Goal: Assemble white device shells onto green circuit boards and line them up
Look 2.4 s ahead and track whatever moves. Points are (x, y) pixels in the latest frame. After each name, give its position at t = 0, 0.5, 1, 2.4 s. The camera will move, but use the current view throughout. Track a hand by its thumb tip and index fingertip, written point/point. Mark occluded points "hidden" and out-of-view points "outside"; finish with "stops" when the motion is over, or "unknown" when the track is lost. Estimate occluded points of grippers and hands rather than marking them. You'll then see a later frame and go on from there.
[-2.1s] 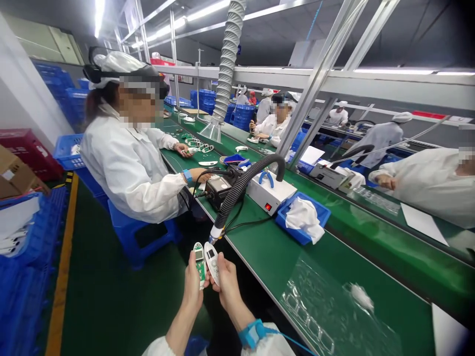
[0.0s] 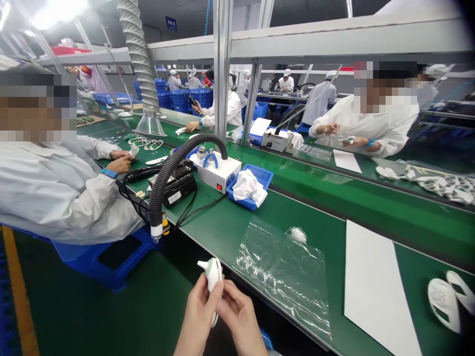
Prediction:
white device body with green circuit board: (211, 277) (278, 329) (358, 330) (351, 307)
white front shell with window and buttons: (219, 282) (287, 337) (365, 335) (355, 317)
right hand: (214, 299)/(209, 279) (297, 334)/(264, 307) (398, 334)/(382, 320) (367, 296)/(370, 305)

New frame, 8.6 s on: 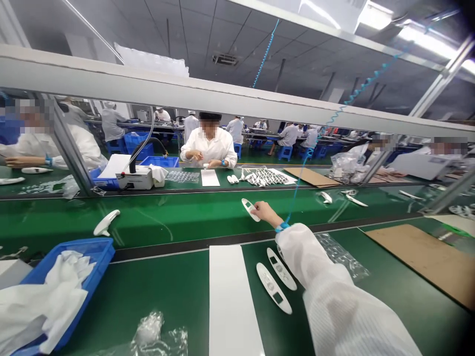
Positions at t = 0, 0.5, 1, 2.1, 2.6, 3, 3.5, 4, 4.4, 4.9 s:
white front shell with window and buttons: (250, 210) (279, 271) stops
white device body with green circuit board: hidden (290, 262) outside outside hidden hidden hidden hidden hidden hidden
white front shell with window and buttons: (274, 288) (274, 288) (274, 288) (274, 288) (269, 296) (265, 314) outside outside outside outside
right hand: (253, 212)/(254, 212) (290, 274)/(287, 270) outside (157, 327)/(155, 333) (266, 286)/(268, 284) (251, 315)/(249, 304) outside outside unknown

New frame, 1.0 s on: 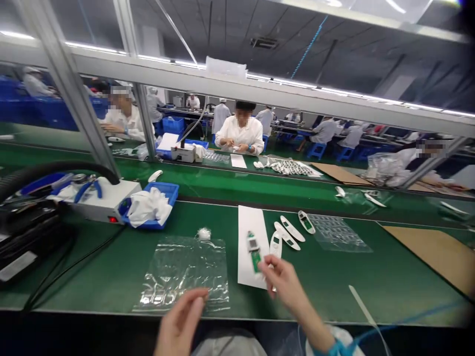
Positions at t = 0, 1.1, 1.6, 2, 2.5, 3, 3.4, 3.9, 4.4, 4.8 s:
white device body with green circuit board: (255, 253) (187, 309) (168, 327) (152, 343) outside outside (139, 350) (135, 355) outside outside
white front shell with window and buttons: (276, 245) (276, 245) (278, 247) (274, 249) (170, 350) (170, 343) (178, 344) (177, 348) (129, 346) outside
left hand: (200, 299)/(201, 294) (197, 307)/(198, 325) unknown
right hand: (257, 260)/(259, 269) (209, 231)/(208, 232) (278, 232)/(280, 231) (267, 236)/(266, 233) (182, 287)/(181, 295) (184, 291)/(184, 302) (174, 307)/(176, 321) (167, 320)/(177, 321) outside outside

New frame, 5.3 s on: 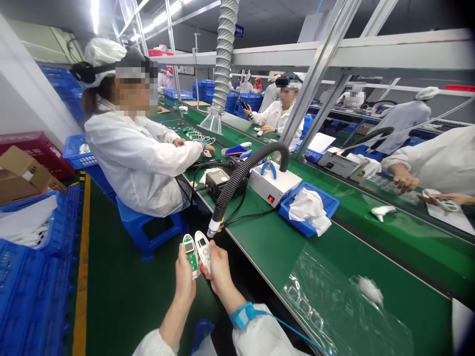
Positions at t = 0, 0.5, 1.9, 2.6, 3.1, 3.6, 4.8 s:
white device body with green circuit board: (191, 255) (218, 294) (258, 311) (267, 302) (254, 290) (254, 309) (266, 328)
white front shell with window and buttons: (203, 252) (248, 301) (297, 348) (289, 322) (275, 308) (275, 331) (292, 355)
white wiping cloth: (310, 210) (310, 210) (310, 210) (310, 210) (307, 206) (345, 319) (309, 354)
left hand: (185, 242)/(197, 253) (214, 275)/(227, 283) (266, 301)/(263, 297) (297, 316)/(279, 312) (281, 299)/(268, 305) (280, 317)/(269, 322) (297, 344)/(279, 355)
right hand: (210, 237)/(202, 254) (258, 287)/(238, 294) (314, 338)/(281, 332) (321, 262)/(310, 259) (316, 198)/(313, 201) (329, 274)/(324, 283) (310, 308)/(302, 311)

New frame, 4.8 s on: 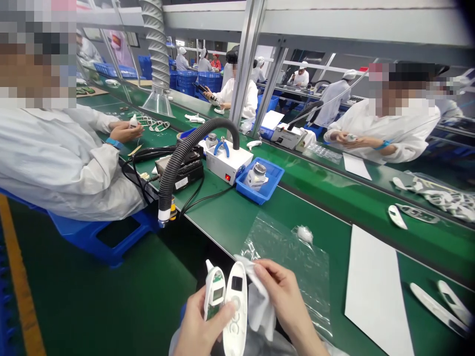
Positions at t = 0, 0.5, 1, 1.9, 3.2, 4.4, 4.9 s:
white device body with green circuit board: (215, 295) (215, 292) (217, 281) (283, 284) (390, 346) (391, 316) (383, 317)
white front shell with window and buttons: (236, 309) (234, 307) (238, 292) (320, 305) (400, 352) (395, 324) (387, 324)
white wiping cloth: (258, 300) (267, 227) (271, 184) stops
left hand: (239, 298)/(228, 313) (238, 294)/(227, 309) (243, 284)/(234, 294) (291, 272)/(287, 272) unknown

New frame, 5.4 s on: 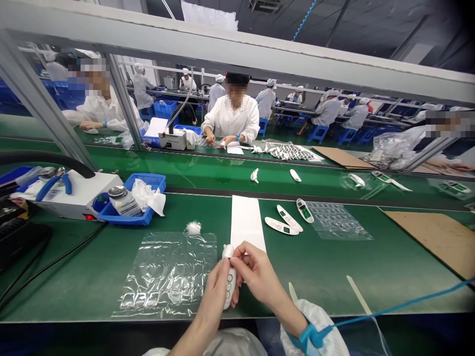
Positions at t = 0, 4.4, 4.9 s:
white device body with green circuit board: (227, 276) (270, 233) (272, 231)
white front shell with window and buttons: (229, 281) (271, 232) (273, 230)
right hand: (230, 258)/(236, 262) (285, 252)/(272, 256) (305, 215)/(305, 215)

